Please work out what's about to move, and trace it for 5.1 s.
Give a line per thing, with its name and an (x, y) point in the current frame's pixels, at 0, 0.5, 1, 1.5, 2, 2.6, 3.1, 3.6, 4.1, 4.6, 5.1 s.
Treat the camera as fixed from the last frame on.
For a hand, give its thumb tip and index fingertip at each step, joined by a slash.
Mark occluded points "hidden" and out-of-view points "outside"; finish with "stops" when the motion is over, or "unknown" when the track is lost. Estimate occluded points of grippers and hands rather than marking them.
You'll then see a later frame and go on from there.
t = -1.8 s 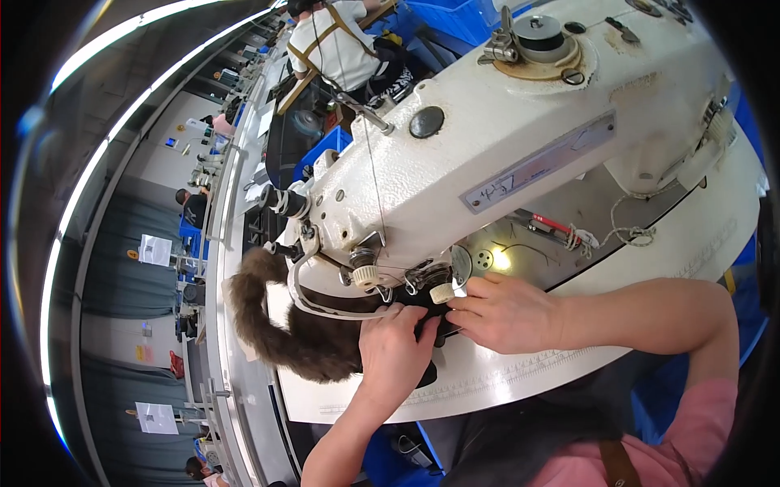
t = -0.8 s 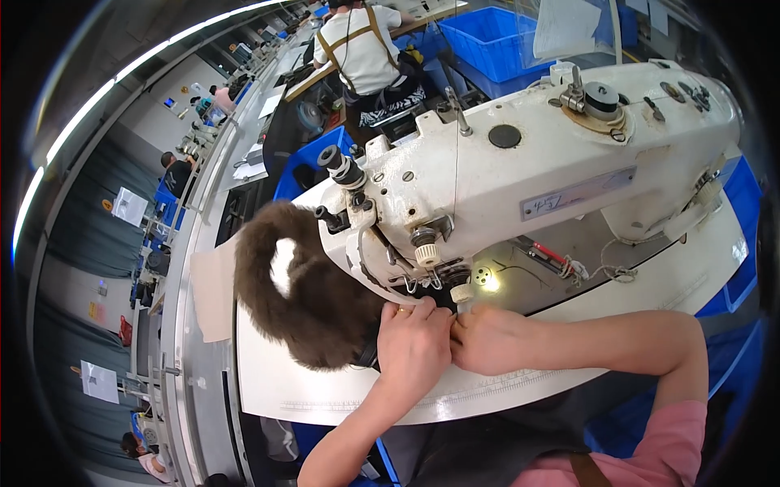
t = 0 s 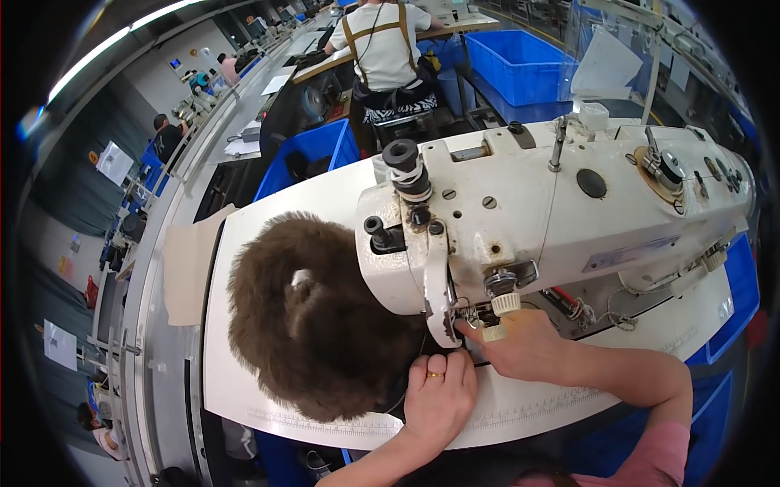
black zippered bag with brown fur trim and handles: (356, 351) (345, 350) (319, 346) (322, 343) (368, 409) (373, 407) (368, 403) (360, 398) (348, 362) (351, 366) (344, 370)
left hand: (462, 375)/(460, 362) (463, 373)/(462, 359) (449, 357)/(453, 337) (440, 359)/(447, 336) (421, 361)/(403, 351) (417, 346)/(414, 339) (412, 346)/(411, 333) (440, 389)/(440, 352) (452, 386)/(441, 353) (458, 372)/(449, 341) (469, 376)/(438, 351)
right hand: (483, 348)/(459, 331) (488, 347)/(481, 336) (484, 347)/(470, 329) (461, 346)/(467, 335) (462, 343)/(462, 335) (472, 360)/(468, 351) (458, 368)/(453, 361) (470, 363)/(455, 347) (483, 360)/(493, 354) (488, 352)/(484, 341) (489, 349)/(477, 331)

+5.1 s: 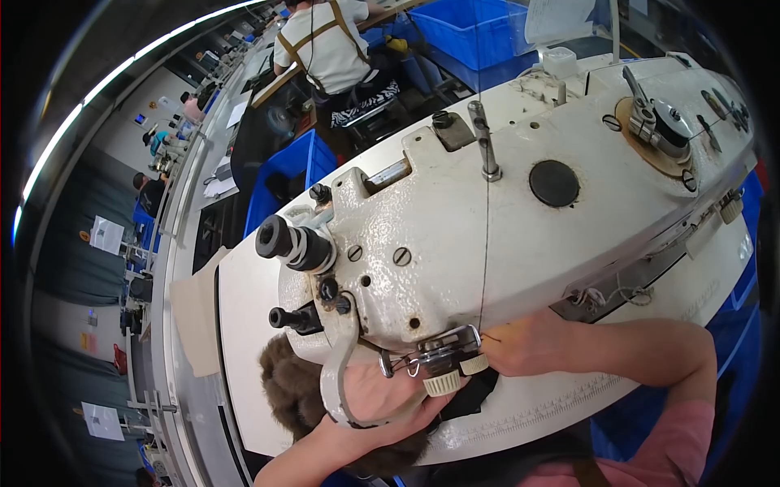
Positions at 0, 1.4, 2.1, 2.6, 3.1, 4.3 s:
black zippered bag with brown fur trim and handles: (347, 402) (365, 408) (360, 411) (369, 432) (353, 415) (350, 404)
left hand: (471, 389)/(436, 368) (403, 346)/(394, 341) (402, 345)/(396, 335) (453, 399)/(432, 352) (470, 396)/(430, 382) (481, 391)/(447, 362)
right hand: (494, 350)/(477, 334) (456, 368)/(447, 349) (459, 373)/(453, 359) (479, 354)/(459, 344) (488, 344)/(483, 341) (496, 343)/(496, 341)

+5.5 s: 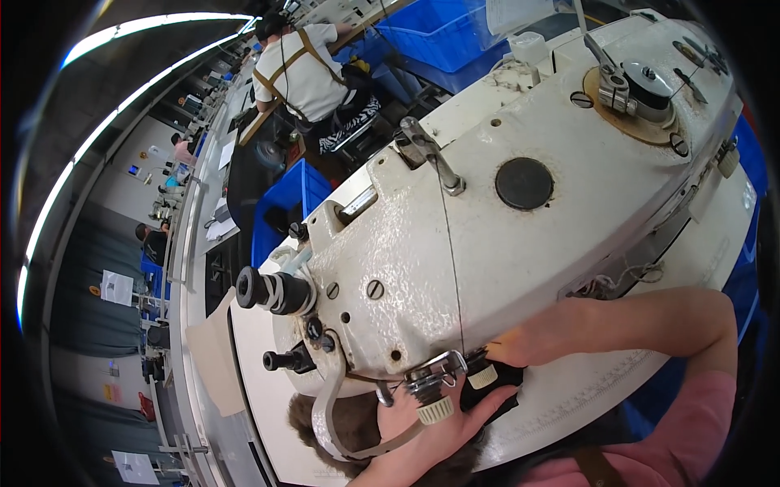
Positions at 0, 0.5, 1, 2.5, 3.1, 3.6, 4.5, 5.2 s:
black zippered bag with brown fur trim and handles: (384, 432) (368, 429) (418, 428) (354, 477) (364, 454) (357, 452) (365, 439) (351, 407)
left hand: (515, 395)/(468, 360) (512, 392)/(464, 356) (479, 388)/(444, 348) outside/(390, 486) outside (440, 470)/(407, 474) (455, 469)/(440, 457) unknown
right hand: (506, 344)/(497, 335) (508, 341)/(502, 335) (496, 351)/(498, 343) (411, 474)/(395, 474) (447, 473)/(442, 448) (450, 428)/(432, 423) (435, 449)/(421, 437) (427, 414)/(413, 413)

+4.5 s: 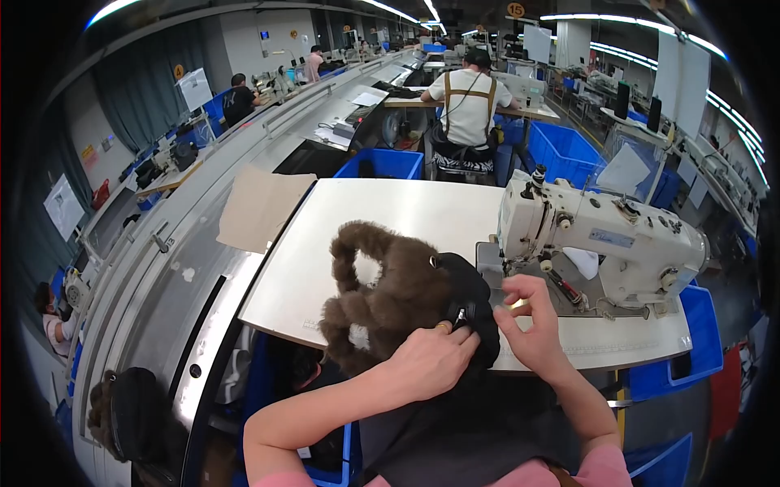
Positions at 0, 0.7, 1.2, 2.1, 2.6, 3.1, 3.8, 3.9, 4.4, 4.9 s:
black zippered bag with brown fur trim and handles: (424, 304) (447, 270) (442, 279) (466, 273) (461, 280) (453, 291) (435, 302) (437, 301) (450, 297) (408, 297)
left hand: (474, 359)/(467, 346) (506, 359)/(521, 325) (512, 387)/(535, 347) (451, 329)/(436, 311) (439, 346)/(419, 312) (442, 372)/(412, 337) (422, 349)/(374, 315) (423, 350)/(375, 314) (445, 347)/(408, 314) (407, 335)/(375, 305)
right hand: (495, 314)/(498, 297) (494, 296)/(486, 292) (490, 294)/(480, 285) (456, 348)/(444, 335) (493, 324)/(485, 295) (496, 347)/(490, 302) (467, 389)/(443, 362) (468, 384)/(449, 353) (470, 371)/(464, 355) (415, 367)/(405, 331)

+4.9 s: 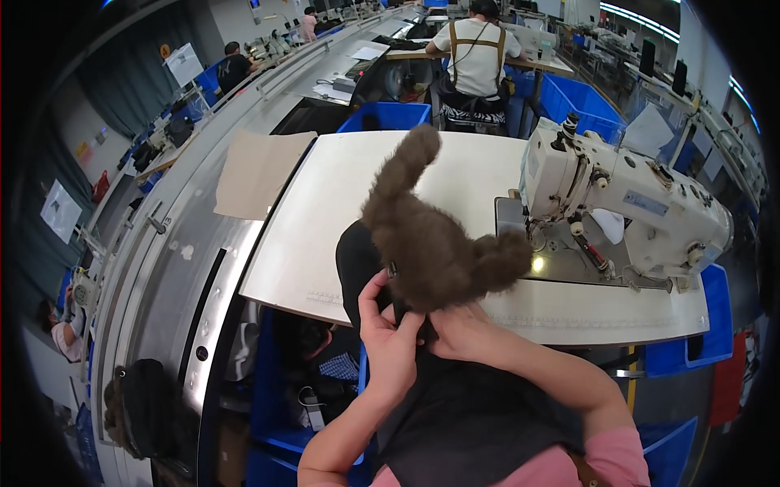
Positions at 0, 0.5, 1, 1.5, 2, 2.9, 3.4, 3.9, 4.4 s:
black zippered bag with brown fur trim and handles: (420, 262) (423, 269) (411, 271) (472, 297) (476, 300) (479, 286) (487, 304) (485, 277) (466, 284)
left hand: (419, 307)/(383, 273) (381, 308)/(374, 296) (375, 319)/(366, 329) (374, 347)/(348, 300) (415, 300)/(450, 289) (425, 264)/(435, 244) (446, 274)/(457, 259) (431, 241)/(419, 237) (437, 286)/(429, 298)
right hand: (429, 339)/(418, 300) (460, 338)/(442, 305) (451, 343)/(447, 302) (466, 287)/(475, 274) (483, 266)/(476, 244) (481, 358)/(501, 356) (474, 382)/(490, 378) (464, 299)/(473, 280) (469, 294)/(469, 282)

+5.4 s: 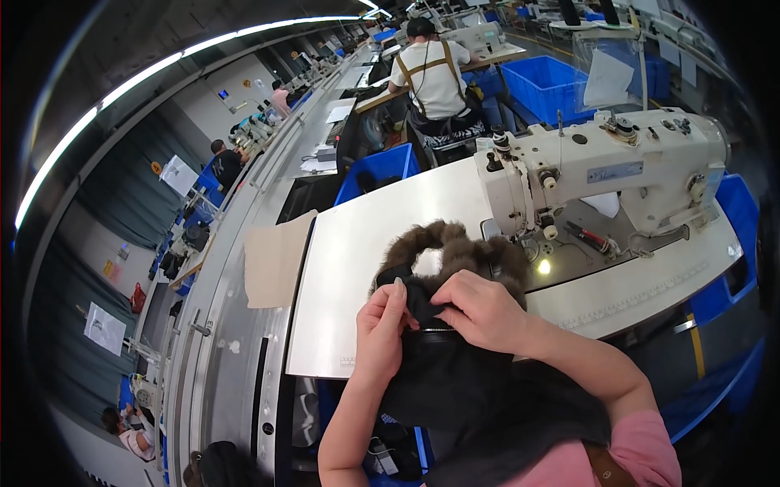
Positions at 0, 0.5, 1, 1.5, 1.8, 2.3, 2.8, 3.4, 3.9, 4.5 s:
black zippered bag with brown fur trim and handles: (445, 310) (448, 304) (458, 308) (457, 307) (456, 308) (456, 308) (462, 313) (472, 311) (488, 332) (521, 347)
left hand: (405, 288)/(418, 294) (450, 318)/(432, 308) (450, 307)/(447, 295) (443, 314)/(442, 299) (441, 317)/(440, 302) (443, 329)/(442, 314) (432, 312)/(432, 258) (423, 345)/(449, 329) (488, 436)/(485, 423) (498, 445)/(484, 434)
right hand: (443, 313)/(442, 296) (474, 280)/(468, 283) (484, 286)/(463, 280) (467, 301)/(452, 293) (462, 306)/(452, 297) (462, 288)/(467, 286) (453, 296)/(448, 289) (458, 351)/(451, 311) (486, 390)/(473, 357) (538, 391)/(529, 358)

